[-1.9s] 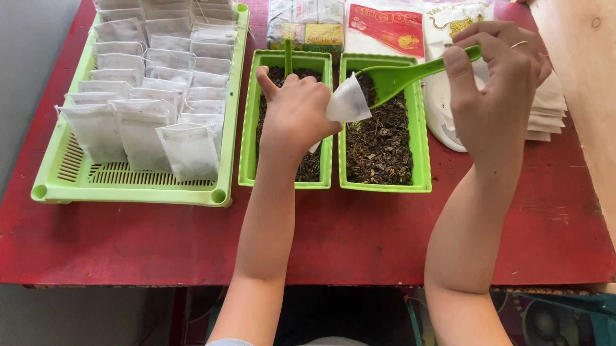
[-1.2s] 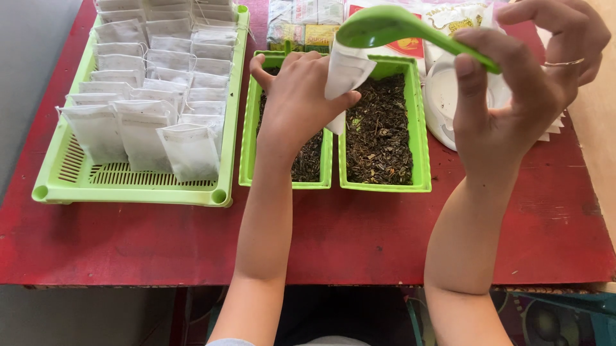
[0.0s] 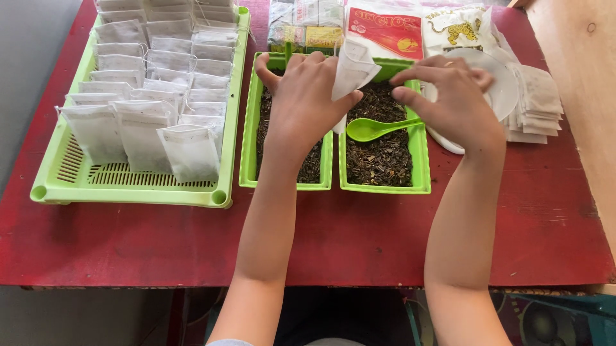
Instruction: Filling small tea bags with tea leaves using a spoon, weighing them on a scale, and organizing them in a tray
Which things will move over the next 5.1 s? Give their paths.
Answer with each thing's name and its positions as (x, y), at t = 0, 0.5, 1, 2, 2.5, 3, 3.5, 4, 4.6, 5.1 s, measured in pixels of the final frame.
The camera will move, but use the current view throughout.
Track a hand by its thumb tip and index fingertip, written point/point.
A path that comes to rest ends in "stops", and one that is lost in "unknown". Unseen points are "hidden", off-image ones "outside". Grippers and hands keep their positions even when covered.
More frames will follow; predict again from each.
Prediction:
white drawstring tea bag: (350, 77) (376, 71) (379, 75) (382, 83) (381, 70) (388, 85) (391, 73) (387, 50) (386, 40) (401, 37)
left hand: (361, 92)/(345, 81) (372, 85)/(351, 66) (368, 79)/(359, 82) (379, 80)/(368, 83) (361, 64)/(346, 75) (384, 109)/(366, 54) (384, 122)/(377, 78) (379, 101)/(347, 97) (365, 87)/(352, 90) (376, 89)/(365, 80)
right hand: (392, 91)/(391, 84) (397, 64)/(405, 66) (398, 62)/(401, 62) (403, 62)/(416, 68) (420, 58)/(423, 51) (404, 65)/(431, 76) (431, 51)/(421, 67) (419, 77)/(419, 36) (391, 87)/(398, 68) (390, 79)/(397, 64)

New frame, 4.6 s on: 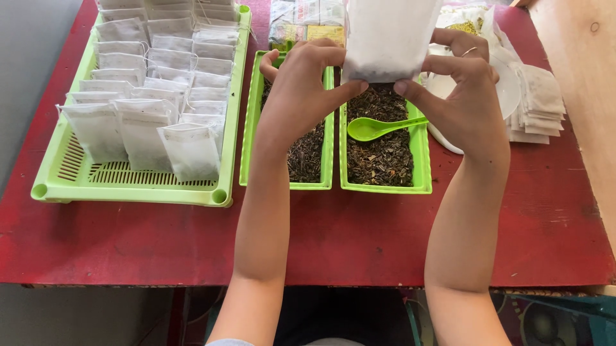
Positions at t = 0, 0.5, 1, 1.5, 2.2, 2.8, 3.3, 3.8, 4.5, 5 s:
white drawstring tea bag: (388, 38) (403, 35) (377, 43) (387, 40) (384, 88) (379, 93) (376, 93) (383, 93) (373, 98) (369, 94)
left hand: (366, 86)/(353, 88) (377, 87)/(366, 79) (379, 89)/(368, 73) (368, 82)/(358, 84) (376, 107)/(362, 105) (375, 74)/(358, 84) (369, 71)/(361, 70) (380, 86)/(357, 53) (372, 72)/(369, 73) (399, 126)/(381, 93)
right hand: (392, 86)/(399, 67) (392, 77)/(399, 62) (382, 87)/(389, 70) (387, 91)/(392, 73) (390, 75)/(400, 77) (381, 86)/(387, 65) (399, 70)/(390, 57) (393, 72)/(402, 66) (389, 74)/(394, 68) (399, 85)/(407, 73)

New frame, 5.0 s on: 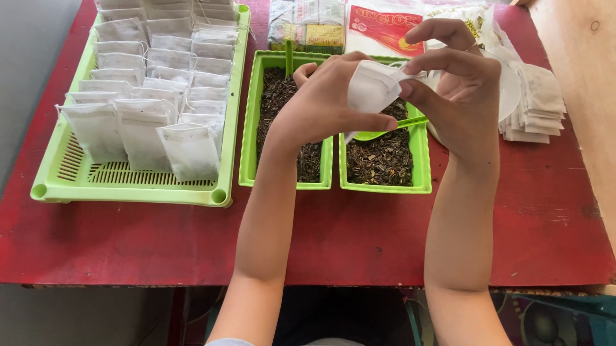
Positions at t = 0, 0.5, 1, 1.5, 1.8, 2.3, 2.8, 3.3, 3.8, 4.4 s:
green plastic spoon: (385, 130) (385, 130) (384, 126) (386, 108) (393, 114) (390, 119) (386, 123) (388, 118) (415, 97) (433, 74)
white drawstring tea bag: (369, 93) (367, 73) (369, 64) (372, 67) (374, 67) (375, 68) (376, 68) (375, 69) (356, 79) (349, 89)
left hand: (398, 126)/(381, 93) (339, 104)/(333, 95) (341, 96)/(330, 94) (345, 99)/(333, 93) (346, 102)/(333, 94) (348, 102)/(334, 95) (350, 100)/(337, 94) (347, 100)/(335, 94) (319, 105)/(320, 102) (305, 111)/(315, 106)
right hand: (398, 84)/(406, 72) (402, 69)/(411, 55) (402, 134)/(403, 124) (390, 90)/(401, 88) (403, 98)/(414, 93) (414, 88)/(408, 84) (400, 112)/(397, 121) (403, 91)/(409, 112) (449, 64)/(453, 71) (498, 44)/(480, 61)

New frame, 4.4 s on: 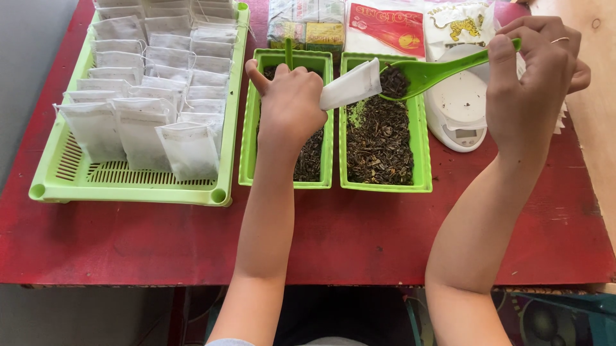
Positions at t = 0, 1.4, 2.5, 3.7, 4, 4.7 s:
green plastic spoon: (435, 72) (422, 76) (380, 133) stops
white drawstring tea bag: (350, 86) (362, 67) (393, 45) (403, 36) (405, 26) (397, 31)
left hand: (305, 109)/(316, 104) (343, 91)/(328, 86) (382, 99)/(353, 84) (371, 42)/(368, 51) (378, 59)/(367, 62) (362, 71)/(349, 78)
right hand: (501, 41)/(482, 59) (464, 46)/(463, 51) (398, 55)/(401, 53) (393, 69)/(388, 59) (411, 49)/(413, 49) (395, 71)/(400, 63)

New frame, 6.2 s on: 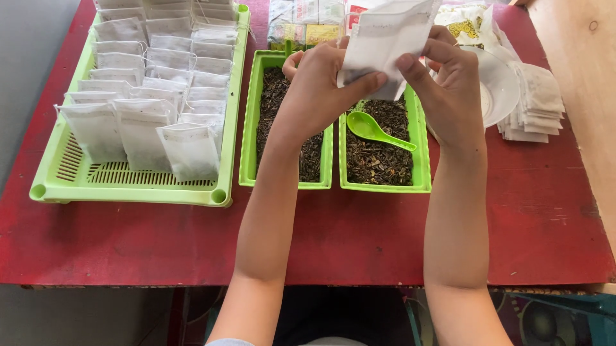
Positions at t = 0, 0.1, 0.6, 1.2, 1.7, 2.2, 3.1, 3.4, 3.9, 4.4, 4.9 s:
white drawstring tea bag: (385, 50) (389, 49) (394, 48) (393, 59) (375, 74) (362, 75) (464, 57) (486, 70) (480, 65) stops
left hand: (386, 79)/(366, 96) (384, 72)/(359, 95) (371, 74)/(359, 77) (374, 77)/(358, 83) (357, 65)/(348, 70) (344, 66)/(338, 71) (442, 36)/(443, 45) (463, 48)/(468, 55) (445, 58)/(448, 57) (433, 58)/(439, 62) (445, 64)/(446, 64)
right hand: (397, 57)/(390, 50) (397, 69)/(385, 45) (389, 68)/(385, 49) (395, 65)/(391, 58) (397, 62)/(402, 67) (383, 70)/(394, 76) (492, 56)/(499, 56) (511, 68)/(516, 68) (506, 79)/(507, 73) (518, 91)/(512, 86) (503, 86)/(501, 82)

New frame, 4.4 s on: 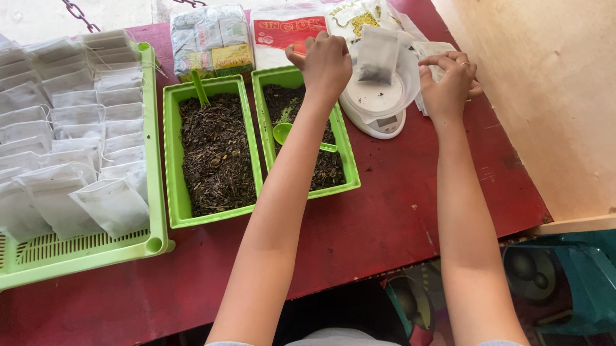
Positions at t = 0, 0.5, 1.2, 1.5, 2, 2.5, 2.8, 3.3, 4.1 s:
white drawstring tea bag: (377, 56) (377, 56) (384, 52) (385, 46) (284, 57) (60, 159) outside (9, 229) (9, 229)
left hand: (340, 57)/(346, 58) (354, 58)/(356, 58) (358, 61)/(361, 58) (360, 56)/(358, 56) (255, 51)/(250, 53) (15, 169)/(7, 167) outside outside (310, 65)/(308, 59)
right hand: (424, 70)/(417, 66) (412, 67)/(409, 64) (399, 61)/(399, 63) (403, 56)/(404, 57) (313, 50)/(315, 50) (91, 147)/(92, 140) (36, 209)/(37, 204) (67, 188)/(58, 187) (343, 58)/(337, 58)

